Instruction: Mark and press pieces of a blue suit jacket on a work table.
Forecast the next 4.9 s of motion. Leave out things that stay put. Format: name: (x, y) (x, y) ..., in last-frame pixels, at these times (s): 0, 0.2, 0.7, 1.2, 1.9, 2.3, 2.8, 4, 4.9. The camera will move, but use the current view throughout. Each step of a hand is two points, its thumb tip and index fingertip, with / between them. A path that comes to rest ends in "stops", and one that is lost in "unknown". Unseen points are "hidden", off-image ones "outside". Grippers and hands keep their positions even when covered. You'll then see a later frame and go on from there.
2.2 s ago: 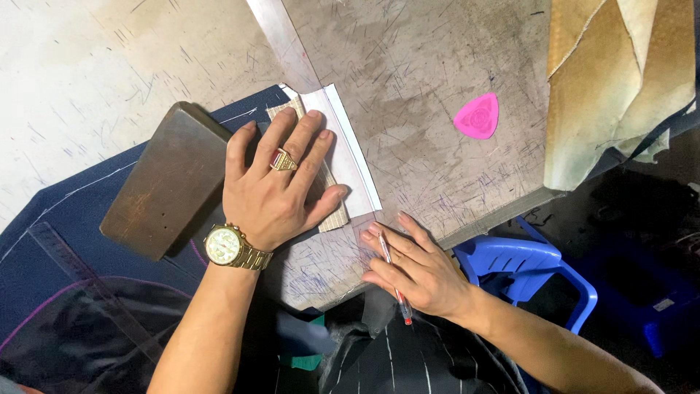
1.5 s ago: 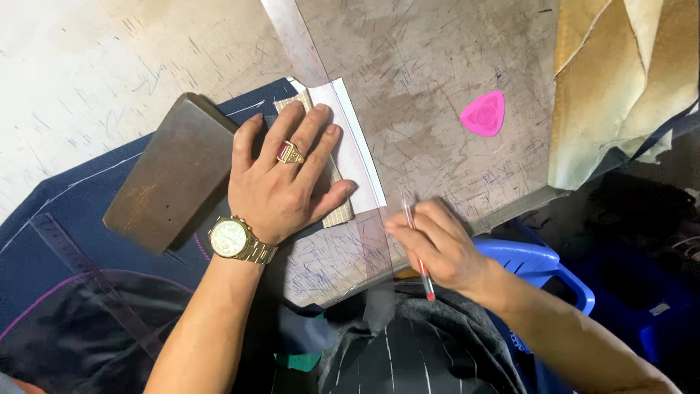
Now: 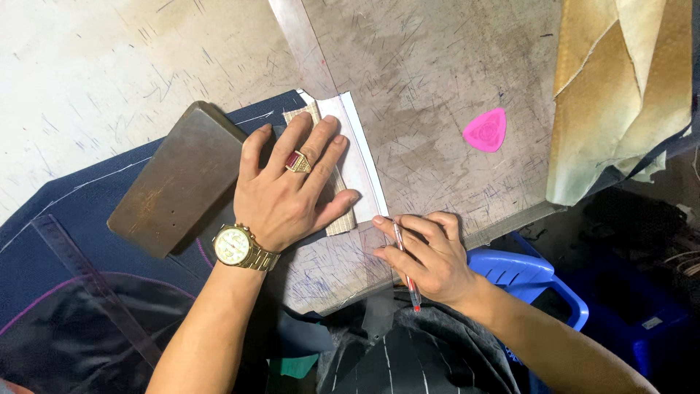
red and clear pen: (406, 265) (406, 265) (415, 269) (454, 184) (391, 116) (386, 120) (395, 171) (398, 180) (375, 87)
left hand: (362, 189)/(344, 139) (360, 188)/(343, 141) (363, 206)/(342, 137) (362, 207)/(341, 137) (361, 207)/(339, 136) (360, 207)/(339, 137) stops
right hand: (371, 247)/(387, 252) (372, 250)/(385, 251) (400, 241)/(393, 249) (416, 172)/(414, 164) (359, 113)/(352, 106) (356, 117)/(351, 111) (368, 160)/(378, 173) (374, 164)/(370, 169) (340, 88)/(370, 122)

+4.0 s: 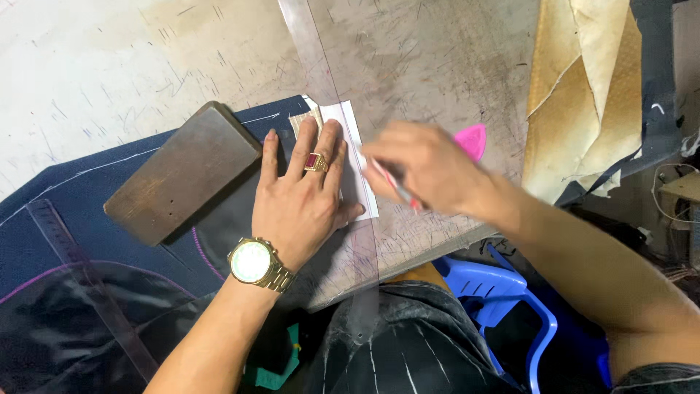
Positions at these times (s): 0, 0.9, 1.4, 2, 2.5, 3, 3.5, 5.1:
long clear curved ruler: (347, 158) (343, 158) (332, 116) (369, 122) outside outside outside hidden
red and clear pen: (394, 183) (379, 98) (449, 272) (452, 361) (299, 132) outside outside hidden
flat rectangular metal weight: (184, 173) (184, 173) (184, 173) (184, 173) (184, 173) outside outside hidden
navy jacket front panel with purple piping: (131, 260) (131, 260) (131, 260) (131, 260) (131, 260) (131, 260) (131, 260) outside
short clear straight ruler: (93, 290) (93, 290) (93, 290) (93, 290) (96, 274) (98, 259) (101, 243) hidden
left hand: (355, 207)/(341, 138) (353, 210)/(339, 140) (355, 278)/(351, 271) (382, 296)/(384, 284) (5, 216)/outside (58, 108)/(34, 73) (109, 285)/(99, 288) outside
right hand: (373, 167)/(369, 172) (348, 96)/(373, 128) (426, 268)/(416, 256) (425, 347)/(401, 341) (269, 156)/(285, 122) outside (388, 160)/(401, 136) outside

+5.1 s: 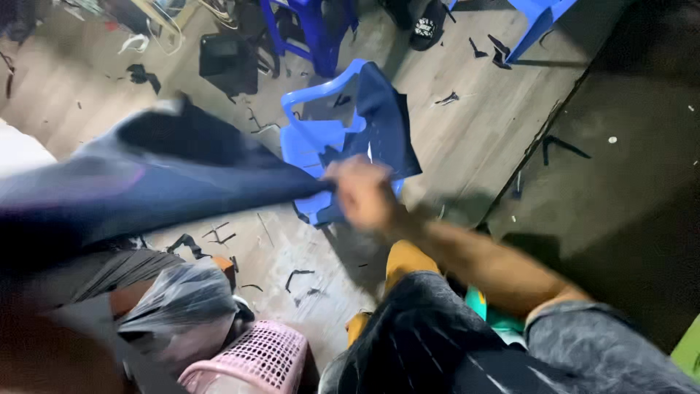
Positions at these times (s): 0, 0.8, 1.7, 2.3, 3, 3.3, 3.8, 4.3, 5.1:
navy jacket front panel with purple piping: (175, 181) (376, 129) (411, 153) hidden hidden hidden hidden hidden hidden
navy jacket front panel with sewn label: (383, 120) hidden hidden (440, 121) (374, 116) (374, 116) (374, 116) (374, 116) hidden
narrow navy fabric piece: hidden hidden (333, 157) (332, 161) (330, 165) (339, 188) (355, 181) hidden hidden
long navy fabric piece with chalk marks: hidden hidden (334, 223) (334, 223) (334, 223) (334, 223) (343, 211) (325, 228) outside
left hand: (53, 154)/(31, 129) (311, 164)/(306, 158) (382, 191)/(379, 165) (327, 110)/(331, 98) (346, 197)/(344, 194) (368, 218)/(370, 207) (335, 220)/(330, 235) (303, 285)/(307, 286) outside
right hand: (333, 185)/(333, 179) (437, 146)/(432, 143) (443, 162)/(441, 139) (465, 53)/(470, 40) (368, 136)/(367, 128) (346, 180)/(364, 183) (362, 170)/(365, 163) (300, 174)/(329, 185) outside

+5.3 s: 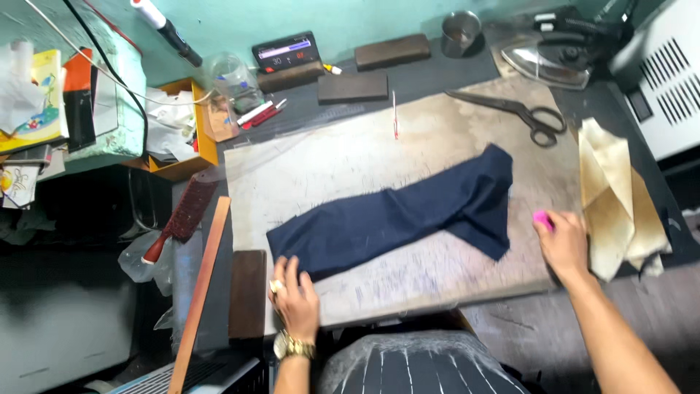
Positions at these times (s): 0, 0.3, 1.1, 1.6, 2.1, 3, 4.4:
red and clear pen: (395, 115) (395, 115) (395, 115) (395, 115) (395, 115) (358, 113) (332, 113)
pink triangular tailor's chalk: (541, 220) (536, 227) (328, 161) (227, 130) stops
short clear straight ruler: (326, 116) (326, 116) (326, 116) (326, 116) (326, 116) (326, 127) (310, 122)
long navy fabric piece with chalk marks: (394, 217) (389, 212) (392, 239) (430, 202) (405, 221) (423, 220) (376, 173)
large tailor's shears: (516, 109) (516, 109) (516, 109) (516, 109) (509, 109) (477, 83) (477, 83)
left hand: (305, 273)/(298, 257) (388, 259)/(390, 249) (234, 132)/(232, 128) (302, 243)/(304, 247) (311, 219)/(302, 205) (338, 123)/(334, 125) (274, 223)/(248, 222)
right hand: (536, 223)/(545, 211) (527, 220)/(541, 212) (518, 183)/(532, 183) (554, 151)/(550, 155) (513, 110)/(512, 106) unknown

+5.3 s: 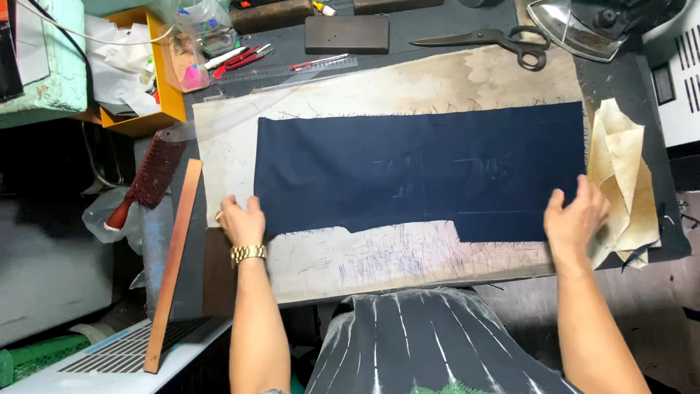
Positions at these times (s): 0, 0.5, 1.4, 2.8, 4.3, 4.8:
left hand: (253, 200)/(235, 199) (248, 189)/(230, 190) (257, 140)/(256, 137) (267, 133)/(270, 136) (416, 107)/(415, 112) (367, 101)/(371, 107)
right hand: (556, 194)/(576, 177) (486, 186)/(506, 170) (476, 166)/(492, 156) stops

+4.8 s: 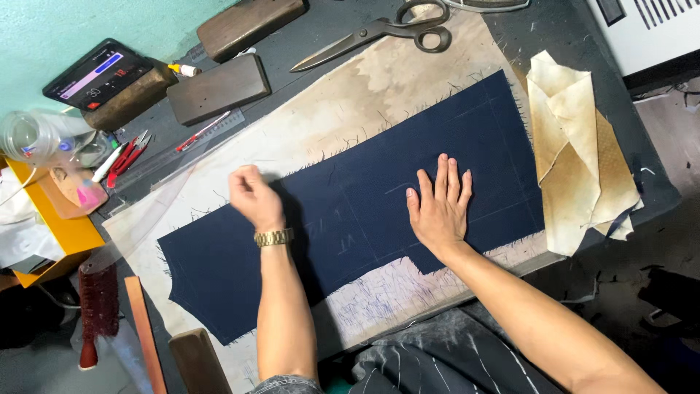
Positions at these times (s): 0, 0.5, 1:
left hand: (263, 166)/(271, 170) (278, 165)/(284, 170) (317, 199)/(317, 208)

